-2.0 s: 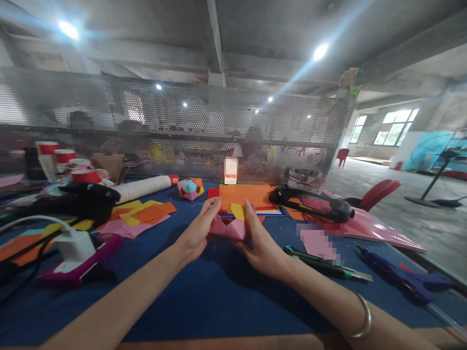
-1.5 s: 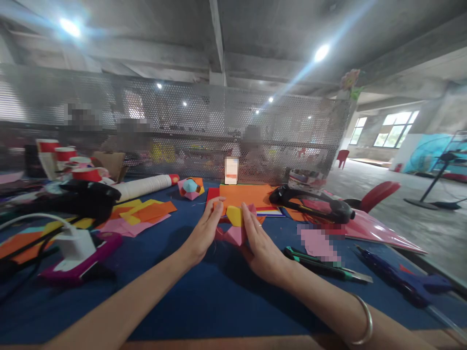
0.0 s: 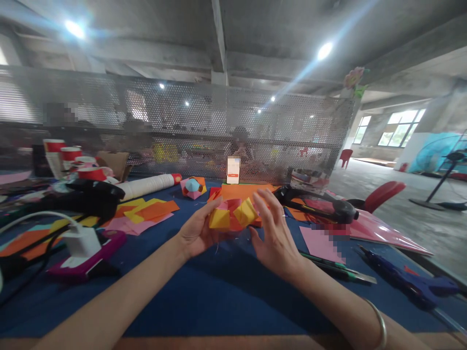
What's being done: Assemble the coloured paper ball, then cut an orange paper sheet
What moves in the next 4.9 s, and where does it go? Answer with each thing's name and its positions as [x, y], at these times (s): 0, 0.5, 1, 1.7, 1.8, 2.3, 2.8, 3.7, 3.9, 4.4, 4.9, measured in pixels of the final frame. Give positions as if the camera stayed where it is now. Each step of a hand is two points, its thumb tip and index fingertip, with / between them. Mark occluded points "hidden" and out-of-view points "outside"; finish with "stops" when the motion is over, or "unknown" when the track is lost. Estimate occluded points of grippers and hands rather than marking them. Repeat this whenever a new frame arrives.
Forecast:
multicoloured paper ball: [232, 216] [231, 223] [230, 219] [225, 218] [227, 218] [220, 221] [221, 224] [232, 227] stops
left hand: [223, 198]/[234, 203] [220, 197]/[234, 210] [223, 199]/[232, 205] [221, 199]/[229, 200] [221, 200]/[229, 200] [221, 198]/[227, 202] [225, 200]/[226, 199] [232, 201]/[233, 198] stops
right hand: [257, 225]/[254, 194] [240, 241]/[242, 204] [259, 220]/[256, 196] [254, 213]/[254, 212] [257, 207]/[253, 210] [268, 199]/[261, 201] [261, 207]/[256, 210] [260, 215]/[255, 196] [258, 218]/[254, 197] [254, 221]/[252, 200] [262, 213]/[263, 194]

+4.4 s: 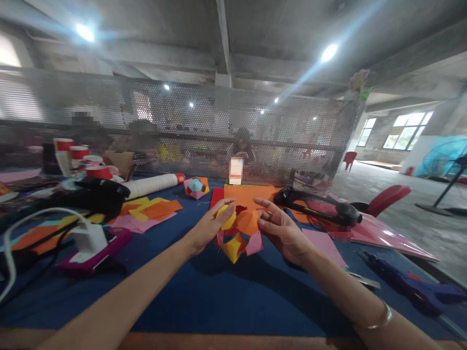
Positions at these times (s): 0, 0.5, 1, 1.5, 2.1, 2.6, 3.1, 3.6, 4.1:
left hand: [236, 203]/[239, 201] [235, 202]/[239, 203] [235, 202]/[239, 204] [231, 200]/[236, 200] [226, 197]/[232, 197] [226, 201]/[230, 193] [227, 202]/[231, 193] [229, 203]/[232, 195] [233, 207]/[232, 195]
right hand: [257, 222]/[255, 201] [265, 214]/[265, 195] [258, 218]/[257, 200] [266, 213]/[265, 195] [261, 217]/[263, 198] [262, 215]/[267, 201] [259, 213]/[262, 207] stops

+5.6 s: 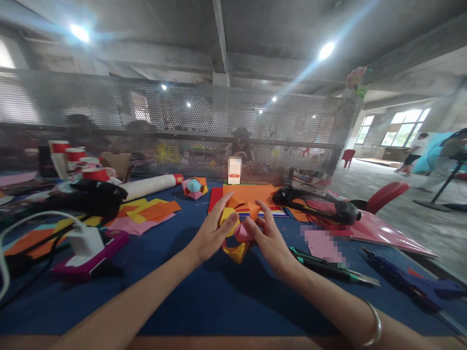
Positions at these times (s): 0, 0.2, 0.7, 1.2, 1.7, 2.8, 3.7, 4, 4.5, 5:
left hand: [237, 213]/[234, 194] [239, 215]/[237, 196] [244, 220]/[241, 200] [247, 225]/[244, 204] [250, 229]/[248, 208] [233, 206]/[237, 199] [245, 223]/[243, 212] [248, 225]/[243, 214] [243, 229]/[241, 214] [242, 229]/[241, 213]
right hand: [247, 216]/[254, 202] [247, 216]/[253, 201] [251, 214]/[253, 201] [254, 212]/[253, 204] [256, 210]/[255, 206] [252, 211]/[253, 204] [252, 212]/[248, 205] [252, 212]/[248, 205] [253, 210]/[250, 206] [250, 213]/[246, 207]

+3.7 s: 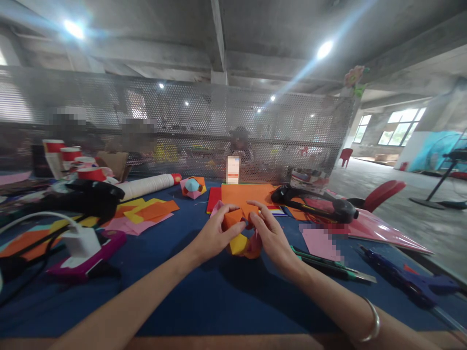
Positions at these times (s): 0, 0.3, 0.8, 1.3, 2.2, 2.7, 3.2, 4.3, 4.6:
multicoloured paper ball: [242, 229] [242, 230] [242, 229] [242, 230] [236, 228] [235, 227] [236, 225] [234, 220] [232, 223]
left hand: [244, 222]/[241, 211] [247, 224]/[242, 213] [242, 229]/[240, 213] [241, 229]/[240, 213] [230, 202]/[237, 210] [232, 202]/[235, 199] [227, 198]/[234, 201] [218, 195]/[235, 200] [228, 204]/[236, 205]
right hand: [250, 211]/[247, 204] [250, 211]/[247, 204] [252, 210]/[249, 206] [249, 212]/[244, 206] [244, 221]/[246, 196] [241, 222]/[240, 203] [255, 213]/[255, 198] [236, 233]/[250, 202] [236, 239]/[248, 202]

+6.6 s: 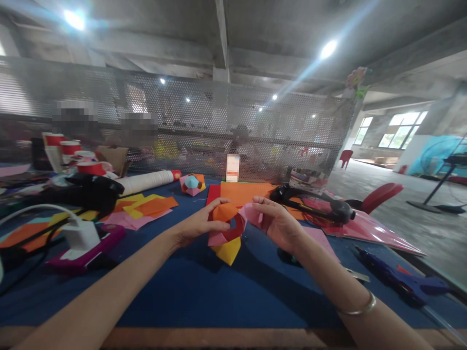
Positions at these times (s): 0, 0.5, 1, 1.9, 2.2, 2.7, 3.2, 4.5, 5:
multicoloured paper ball: [227, 231] [227, 231] [232, 232] [231, 232] [232, 232] [233, 233] [233, 233] [233, 232] [227, 217]
pink folded paper module: [251, 213] [246, 216] [243, 211] [243, 214] [242, 215] [242, 216] [240, 218] [241, 216] [229, 202]
left hand: [233, 227]/[232, 205] [234, 227]/[233, 205] [235, 224]/[235, 204] [233, 262]/[229, 200] [234, 257]/[231, 208] [237, 238]/[232, 206] [239, 232]/[234, 209] [234, 219]/[230, 207] [222, 200]/[217, 199]
right hand: [251, 201]/[250, 199] [247, 204]/[246, 202] [248, 205]/[245, 201] [243, 207]/[241, 205] [242, 208]/[240, 205] [243, 207]/[241, 204] [239, 211]/[240, 205] [244, 209]/[249, 199] [219, 232]/[246, 206]

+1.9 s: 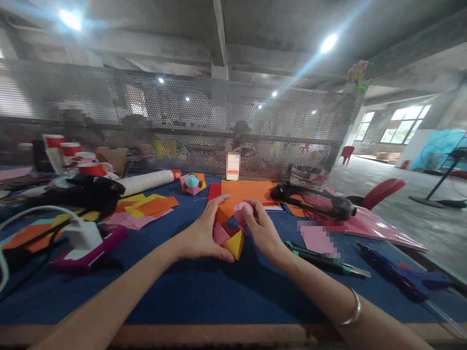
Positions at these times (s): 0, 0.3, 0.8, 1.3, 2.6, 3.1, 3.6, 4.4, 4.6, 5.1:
multicoloured paper ball: [231, 230] [232, 230] [234, 231] [233, 231] [233, 230] [227, 215] [232, 215] [232, 218] stops
pink folded paper module: [243, 212] [243, 213] [242, 214] [240, 217] [241, 214] [229, 201] [233, 202] hidden hidden hidden
left hand: [235, 259]/[229, 198] [236, 254]/[232, 206] [238, 236]/[232, 204] [239, 230]/[234, 207] [234, 217]/[230, 205] [222, 199]/[218, 198] [224, 205]/[221, 193] [228, 210]/[230, 197] [227, 209]/[228, 201] [220, 200]/[226, 202]
right hand: [243, 205]/[241, 203] [242, 206]/[241, 203] [243, 206]/[242, 202] [240, 209]/[240, 203] [244, 207]/[250, 197] [220, 231]/[246, 204] [227, 227]/[245, 199] [226, 235]/[238, 202] stops

